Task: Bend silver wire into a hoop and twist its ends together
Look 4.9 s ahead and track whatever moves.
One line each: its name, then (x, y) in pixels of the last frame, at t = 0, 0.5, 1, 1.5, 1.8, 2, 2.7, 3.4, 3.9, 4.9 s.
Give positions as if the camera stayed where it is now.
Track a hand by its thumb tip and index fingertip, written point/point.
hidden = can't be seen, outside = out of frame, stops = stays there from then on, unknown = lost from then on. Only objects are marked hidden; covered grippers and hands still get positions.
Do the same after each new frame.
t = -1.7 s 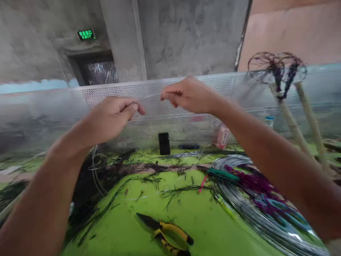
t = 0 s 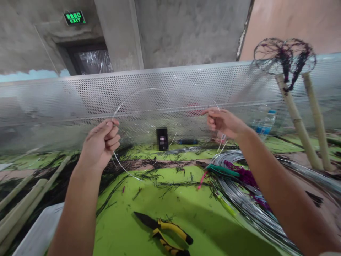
silver wire strands: (160, 90) (163, 94) (166, 89) (160, 72) (155, 85) (155, 88) (178, 137) (179, 155) (168, 157) (162, 143)
left hand: (113, 124)/(116, 125) (115, 124)/(117, 128) (121, 128)/(124, 134) (125, 128)/(130, 132) (109, 127)/(113, 131) (99, 129)/(103, 132) (130, 169)/(135, 168) (139, 176)/(144, 174) (135, 177)/(140, 175) unknown
right hand: (208, 114)/(202, 116) (197, 103)/(197, 116) (207, 78)/(208, 95) (206, 72)/(206, 89) (201, 95)/(202, 105) (203, 111)/(200, 117) (215, 152)/(215, 152) (180, 209)/(168, 217) (160, 242)/(167, 239) (141, 204)/(141, 199)

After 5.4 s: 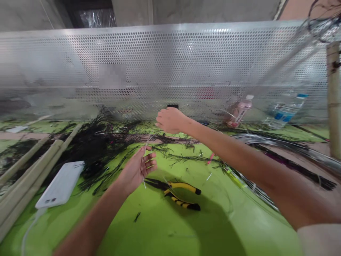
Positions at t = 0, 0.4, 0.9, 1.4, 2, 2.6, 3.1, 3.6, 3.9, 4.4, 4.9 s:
silver wire strands: (168, 118) (171, 116) (173, 133) (179, 123) (174, 81) hidden (210, 20) (198, 120) (193, 139) (189, 134) (188, 132)
left hand: (147, 148)/(151, 147) (149, 150)/(154, 150) (150, 150)/(154, 150) (149, 150)/(155, 151) (122, 138)/(121, 149) (65, 110)/(49, 125) (75, 126)/(55, 130) (151, 178)/(149, 182) (152, 186)/(153, 186) (152, 175)/(153, 176) (179, 134)/(180, 137)
right hand: (156, 127)/(161, 124) (162, 126)/(168, 127) (152, 144)/(158, 142) (160, 135)/(164, 136) (183, 86)/(188, 93) unknown

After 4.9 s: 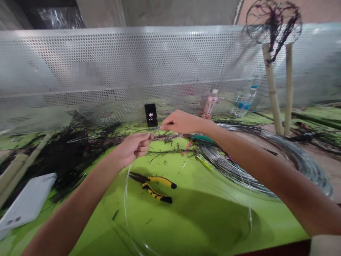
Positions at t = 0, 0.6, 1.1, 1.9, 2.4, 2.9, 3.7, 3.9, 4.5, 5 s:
silver wire strands: (157, 130) (155, 112) (162, 117) (164, 127) (169, 132) (148, 126) (148, 122) (147, 120) (143, 111) (144, 110)
green-handled cutting pliers: (201, 138) (201, 138) (201, 138) (201, 138) (201, 138) (201, 138) (201, 138) (198, 138) (181, 142) (186, 132)
left hand: (150, 133)/(153, 135) (92, 136)/(92, 145) (149, 120)/(148, 123) (151, 133)/(150, 129) (165, 137)/(164, 132) (152, 124)/(154, 127) (148, 121)/(156, 123) (151, 124)/(158, 124) (148, 113)/(153, 112) (153, 110)/(158, 110)
right hand: (161, 128)/(174, 131) (200, 111)/(208, 120) (171, 113)/(177, 118) (176, 129)/(176, 134) (172, 135)/(171, 138) (177, 144)/(178, 152) (203, 142)/(204, 138) (198, 140)/(199, 136) (178, 159)/(169, 152) (173, 147)/(176, 130)

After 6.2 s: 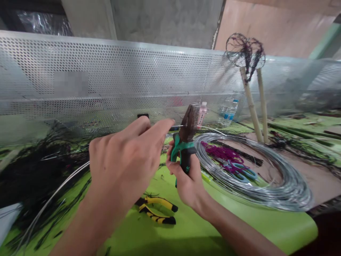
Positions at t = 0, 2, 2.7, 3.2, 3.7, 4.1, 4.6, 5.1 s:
silver wire strands: (147, 132) (94, 33) (128, 153) (163, 112) (171, 77) (136, 47) (145, 84) (148, 81)
green-handled cutting pliers: (185, 140) (197, 153) (207, 156) stops
left hand: (156, 133)/(167, 128) (97, 18)/(93, 25) unknown
right hand: (170, 161)/(169, 154) (192, 150)/(193, 148) (184, 150)/(180, 155) (204, 138)/(207, 149) (230, 123)/(232, 137) (201, 136)/(195, 138) (198, 157)/(193, 157) (201, 158)/(196, 160)

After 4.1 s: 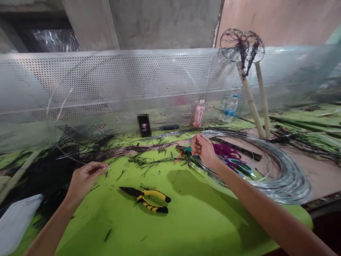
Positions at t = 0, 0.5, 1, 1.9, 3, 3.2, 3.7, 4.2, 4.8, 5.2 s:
silver wire strands: (128, 57) (140, 88) (142, 85) (134, 92) (145, 153) (146, 149) (133, 143) (137, 139) (142, 141) (144, 146)
left hand: (106, 164)/(107, 161) (113, 183)/(114, 182) (111, 182)/(112, 178) (86, 176)/(83, 175) unknown
right hand: (194, 133)/(189, 136) (192, 154)/(189, 154) (195, 154)/(191, 156) (191, 158)/(189, 158) (196, 155)/(201, 164) (185, 152)/(196, 158) (170, 140)/(177, 149) (174, 141)/(180, 153) (172, 140)/(176, 141) (173, 145)/(178, 144)

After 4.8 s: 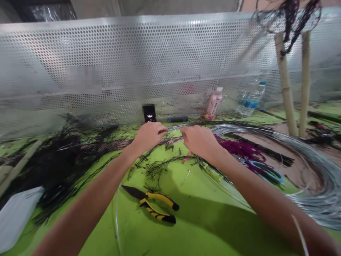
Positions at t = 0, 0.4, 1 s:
silver wire strands: (147, 135) (149, 141) (149, 150)
left hand: (168, 134)/(167, 128) (172, 140)/(172, 133) (166, 154)/(165, 148)
right hand: (182, 136)/(186, 137) (183, 141)/(188, 140) (170, 156)/(172, 152)

